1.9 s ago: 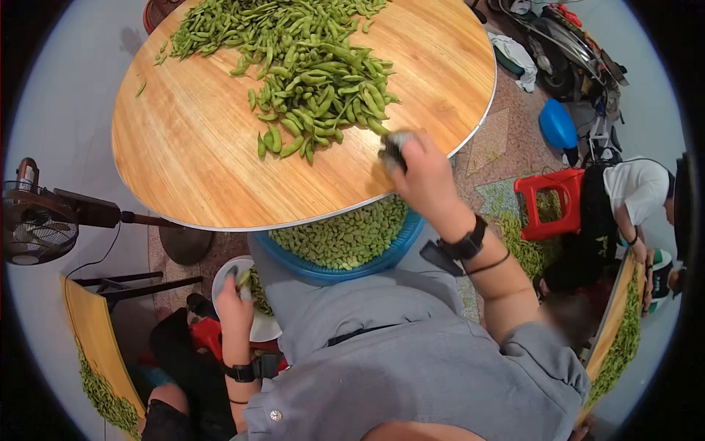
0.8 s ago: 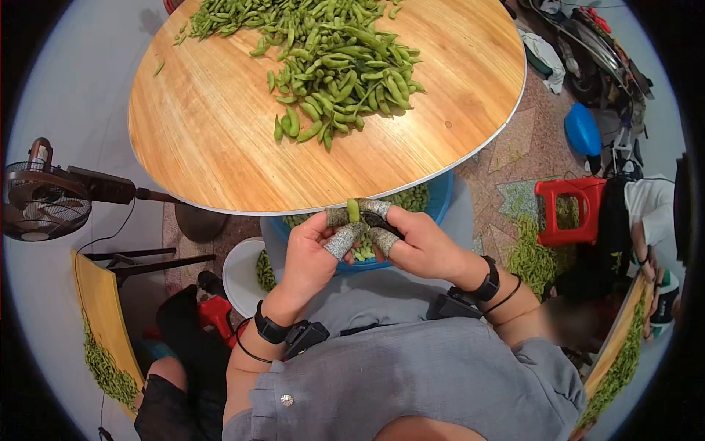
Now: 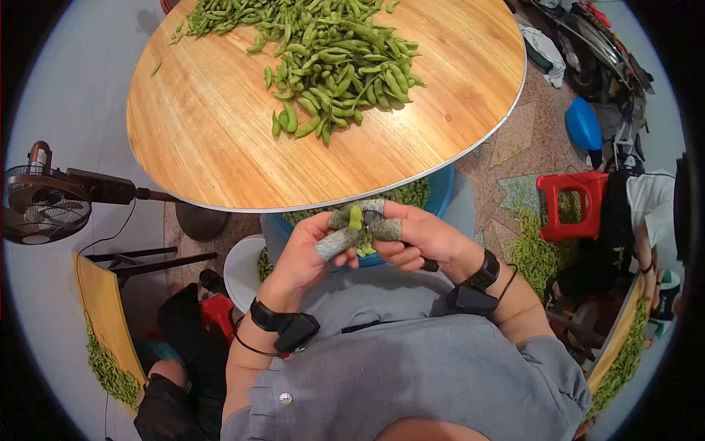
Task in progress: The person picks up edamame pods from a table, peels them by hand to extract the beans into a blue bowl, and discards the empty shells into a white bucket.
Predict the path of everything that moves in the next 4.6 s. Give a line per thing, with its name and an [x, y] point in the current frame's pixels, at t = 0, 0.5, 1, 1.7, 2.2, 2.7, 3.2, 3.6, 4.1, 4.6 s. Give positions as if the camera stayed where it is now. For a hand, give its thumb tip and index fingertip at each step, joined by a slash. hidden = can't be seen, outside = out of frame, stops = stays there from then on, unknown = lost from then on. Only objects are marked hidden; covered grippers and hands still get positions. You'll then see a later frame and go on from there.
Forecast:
small black knife: [377, 220] [385, 228] [398, 225] [414, 159] [432, 116] [398, 183] [385, 199] [385, 203] [389, 205] [404, 206]
green edamame pod: [356, 217] [364, 221] [382, 232] hidden hidden hidden hidden hidden hidden hidden
green edamame pod: hidden hidden hidden [393, 86] [397, 105] [341, 176] [358, 186] [363, 198] [365, 199] [384, 217]
left hand: [352, 234]/[360, 229] [351, 232]/[356, 238] [365, 251]/[367, 252] [246, 283]/[241, 267] [349, 221]/[353, 202] [346, 200]/[356, 196] [357, 218]/[358, 221] [356, 216]/[369, 221] [352, 217]/[354, 211] [367, 236]/[368, 240]
right hand: [380, 229]/[357, 220] [387, 240]/[368, 229] [388, 245]/[400, 228] [405, 170]/[403, 148] [413, 126]/[420, 116] [392, 198]/[378, 169] [390, 219]/[365, 203] [393, 220]/[359, 204] [390, 223]/[367, 210] [384, 220]/[386, 203]

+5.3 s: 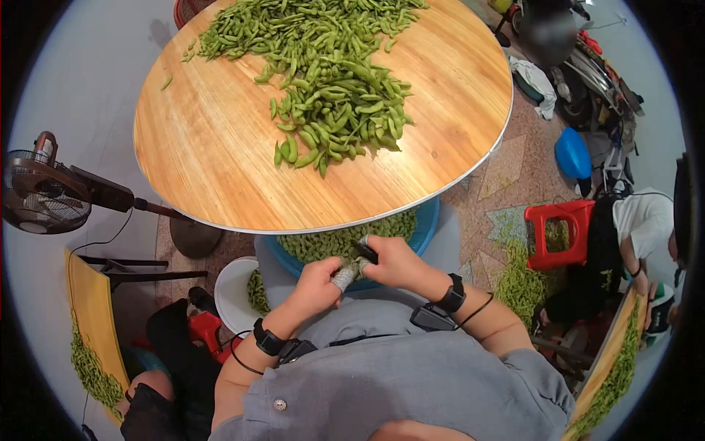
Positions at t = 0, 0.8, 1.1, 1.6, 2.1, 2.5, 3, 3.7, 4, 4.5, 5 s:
small black knife: [367, 252] [385, 238] [397, 211] [370, 141] [349, 139] [335, 138] [373, 137] [353, 226] [357, 231] [357, 232] [371, 240]
green edamame pod: [357, 262] [366, 245] [333, 244] hidden hidden hidden hidden hidden hidden hidden hidden
thin edamame pod: hidden hidden hidden [355, 140] [336, 239] hidden hidden hidden hidden hidden hidden
green edamame pod: hidden hidden hidden hidden hidden hidden [347, 144] [320, 214] [330, 220] [336, 230] [353, 236]
left hand: [347, 275]/[349, 277] [350, 255]/[353, 241] [332, 260]/[337, 251] [237, 298]/[236, 280] [331, 217]/[346, 206] [243, 295]/[233, 279] [306, 246]/[309, 230] [319, 236]/[331, 229] [330, 238]/[339, 237] [336, 251]/[328, 243] [345, 253]/[338, 247]
right hand: [365, 265]/[368, 252] [380, 248]/[383, 241] [386, 221]/[387, 207] [368, 146]/[361, 135] [372, 263]/[358, 250] [326, 148]/[340, 141] [352, 149]/[350, 145] [355, 238]/[336, 213] [357, 247]/[337, 226] [360, 239]/[333, 211] [377, 255]/[353, 243]

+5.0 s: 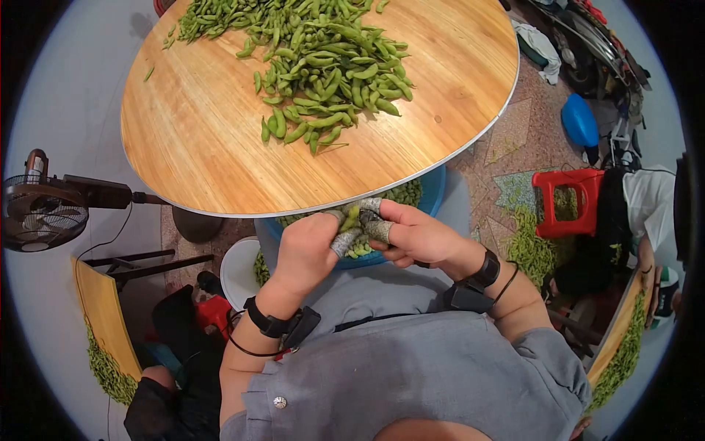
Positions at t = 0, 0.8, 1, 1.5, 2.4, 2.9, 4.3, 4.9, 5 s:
small black knife: [371, 218] [378, 227] [373, 224] [377, 208] [385, 214] [382, 209] [371, 158] [367, 163] [357, 166]
green edamame pod: [351, 215] [367, 242] [360, 240] [346, 234] [363, 227] hidden hidden hidden hidden
green edamame pod: [329, 137] [329, 137] [329, 137] [329, 137] [329, 137] [329, 137] [344, 166] [341, 182] [335, 178]
left hand: [344, 233]/[336, 227] [350, 264]/[362, 257] [347, 260]/[358, 254] [333, 254]/[335, 253] [358, 240]/[361, 239] [246, 276]/[240, 276] [333, 180]/[333, 175] [341, 199]/[348, 194] [329, 193]/[336, 188]
right hand: [379, 235]/[352, 222] [376, 248]/[377, 225] [372, 242]/[378, 226] [385, 221]/[381, 206] [376, 227]/[372, 223] [386, 215]/[375, 196] [362, 171]/[360, 155] [352, 178]/[344, 163] [357, 189]/[346, 178]

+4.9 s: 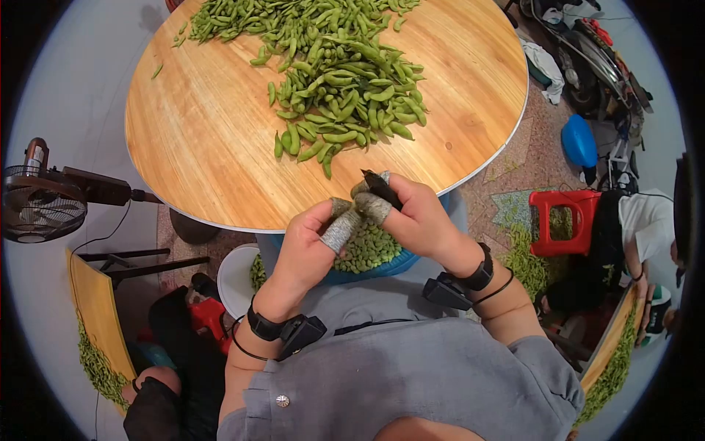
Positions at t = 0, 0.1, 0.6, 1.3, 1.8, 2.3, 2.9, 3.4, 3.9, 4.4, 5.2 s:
small black knife: [382, 190] [374, 194] [377, 219] [373, 225] [377, 209] [381, 217] [394, 245] [387, 232] [383, 235] [387, 241] [350, 191]
green edamame pod: [354, 205] [348, 201] [346, 209] [354, 219] [353, 230] [359, 234] [367, 252] [365, 251] [364, 251] [349, 253] hidden
green edamame pod: [327, 165] [327, 165] [327, 165] [327, 165] [327, 165] [327, 165] [327, 165] [327, 165] [327, 165] [327, 165] [317, 180]
left hand: [355, 224]/[362, 219] [344, 218]/[352, 213] [342, 223]/[352, 214] [346, 234]/[352, 240] [343, 226]/[350, 238] [353, 245]/[364, 247] [360, 270]/[359, 262] [355, 269]/[353, 261] [353, 270]/[352, 262] [337, 268]/[336, 259] [304, 259]/[306, 244]
right hand: [368, 205]/[360, 188] [373, 216]/[361, 203] [376, 236]/[353, 206] [375, 240]/[349, 217] [367, 219]/[362, 223] [372, 230]/[369, 232] [385, 262]/[386, 251] [376, 249]/[373, 248] [378, 254]/[370, 245] [382, 251]/[385, 241] [336, 202]/[338, 185]

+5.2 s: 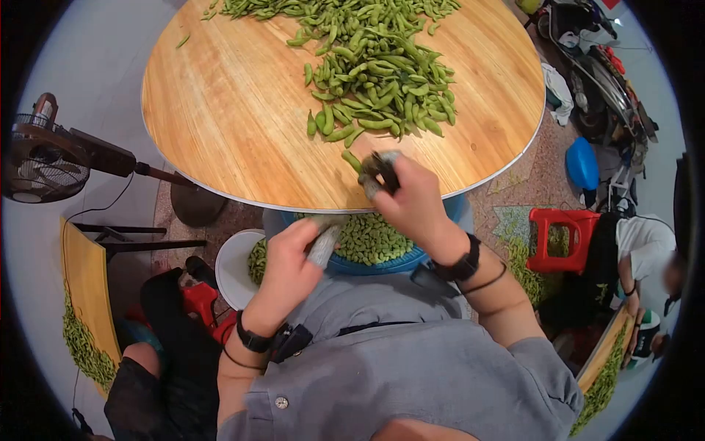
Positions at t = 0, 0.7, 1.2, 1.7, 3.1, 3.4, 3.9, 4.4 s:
small black knife: [387, 174] [392, 224] [389, 227] [408, 215] [411, 225] [414, 222] [415, 224] [422, 230]
green edamame pod: [352, 161] [364, 210] [366, 219] [374, 210] [384, 217] [389, 211] [394, 218] [395, 225]
left hand: [333, 238]/[336, 223] [363, 233]/[369, 231] [363, 246]/[360, 238] [373, 229]/[380, 228] [375, 240]/[374, 227] [390, 236]/[385, 220] [397, 227]/[401, 222] [383, 241]/[382, 229]
right hand: [371, 184]/[376, 167] [396, 244]/[377, 221] [395, 243]/[369, 222] [415, 237]/[389, 218] [413, 242]/[391, 224] [411, 235]/[394, 216] [414, 237]/[396, 218] [421, 247]/[404, 226]

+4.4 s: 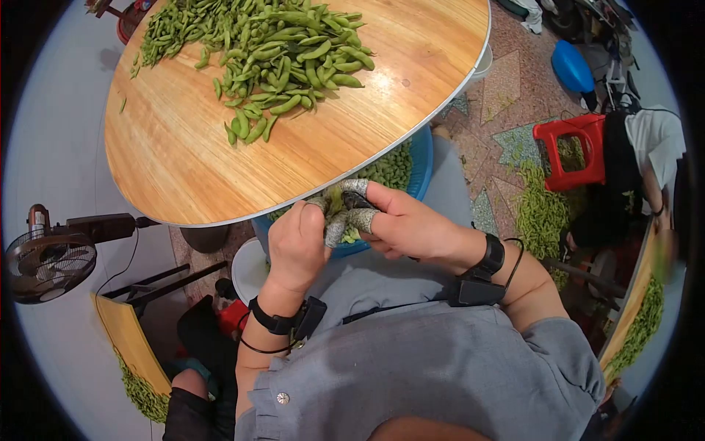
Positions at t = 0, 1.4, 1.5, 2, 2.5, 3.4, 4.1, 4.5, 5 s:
small black knife: [356, 201] [360, 208] [369, 204] [360, 209] [355, 230] [345, 223] [355, 216] [354, 237] [361, 201]
green edamame pod: [334, 202] [343, 230] [336, 219] [330, 228] [329, 227] [319, 223] [333, 234] [336, 244] [291, 239]
left hand: [329, 222]/[318, 212] [335, 229]/[343, 235] [325, 229]/[334, 235] [339, 244]/[343, 239] [328, 240]/[328, 236] [322, 234]/[314, 219] [325, 234]/[338, 240] [331, 244]/[339, 254] [296, 248]/[293, 235]
right hand: [358, 220]/[334, 203] [359, 219]/[358, 210] [362, 212]/[364, 202] [344, 223]/[338, 221] [358, 243]/[336, 218] [347, 242]/[322, 226] [345, 238]/[342, 227] [355, 248]/[351, 234] [358, 210]/[364, 199]

